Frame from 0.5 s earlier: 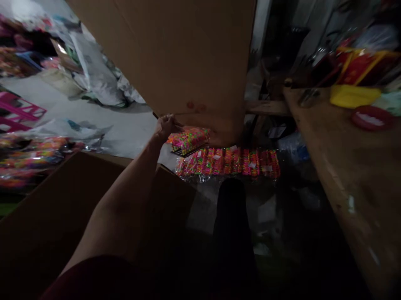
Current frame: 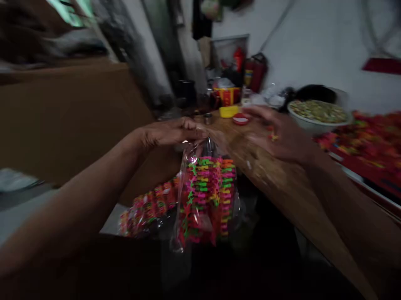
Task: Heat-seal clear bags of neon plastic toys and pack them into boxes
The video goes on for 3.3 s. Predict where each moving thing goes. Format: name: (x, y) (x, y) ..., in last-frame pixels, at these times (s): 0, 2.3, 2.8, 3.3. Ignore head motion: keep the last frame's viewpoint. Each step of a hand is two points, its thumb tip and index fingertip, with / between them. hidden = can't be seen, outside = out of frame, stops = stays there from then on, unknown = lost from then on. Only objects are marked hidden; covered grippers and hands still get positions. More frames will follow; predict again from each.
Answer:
clear bag of neon toys: (206, 198) (348, 229) (345, 222) (351, 221)
left hand: (204, 136)/(202, 146) (342, 179)/(340, 180) (340, 172)/(333, 175) (333, 179)/(333, 176)
right hand: (240, 137)/(235, 117) outside outside outside

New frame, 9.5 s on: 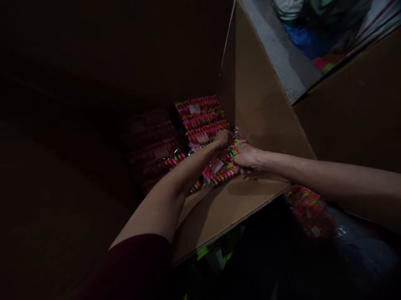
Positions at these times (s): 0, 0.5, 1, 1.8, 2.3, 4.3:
clear bag of neon toys: (224, 164) (206, 161) (206, 161) (206, 161) (206, 161) hidden
clear bag of neon toys: hidden hidden (269, 147) (269, 147) (277, 146) hidden
clear plastic strip: hidden hidden (294, 231) (280, 206) (286, 209) hidden
right hand: (234, 163)/(232, 166) outside/(393, 197) (296, 258)/(298, 260) (257, 162)/(257, 163) (281, 151)/(286, 154) unknown

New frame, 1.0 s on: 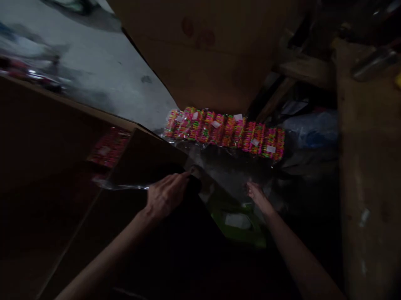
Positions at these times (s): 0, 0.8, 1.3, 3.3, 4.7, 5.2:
clear bag of neon toys: (191, 124) (191, 124) (181, 121) hidden outside outside
clear plastic strip: (128, 186) (141, 174) (142, 173) hidden hidden hidden
left hand: (191, 181)/(193, 177) (164, 175)/(171, 167) (170, 171)/(175, 165) unknown
right hand: (245, 183)/(244, 184) (188, 143)/(186, 145) (177, 125)/(179, 125) unknown

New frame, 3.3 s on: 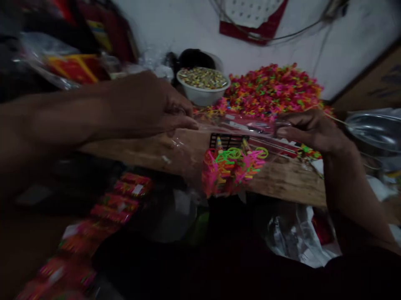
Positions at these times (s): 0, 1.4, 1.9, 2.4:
clear bag of neon toys: (231, 165) (239, 172) (257, 175) (257, 172)
right hand: (276, 136)/(287, 143) (271, 142)/(269, 153) (282, 143)/(279, 153) (281, 145)/(279, 154)

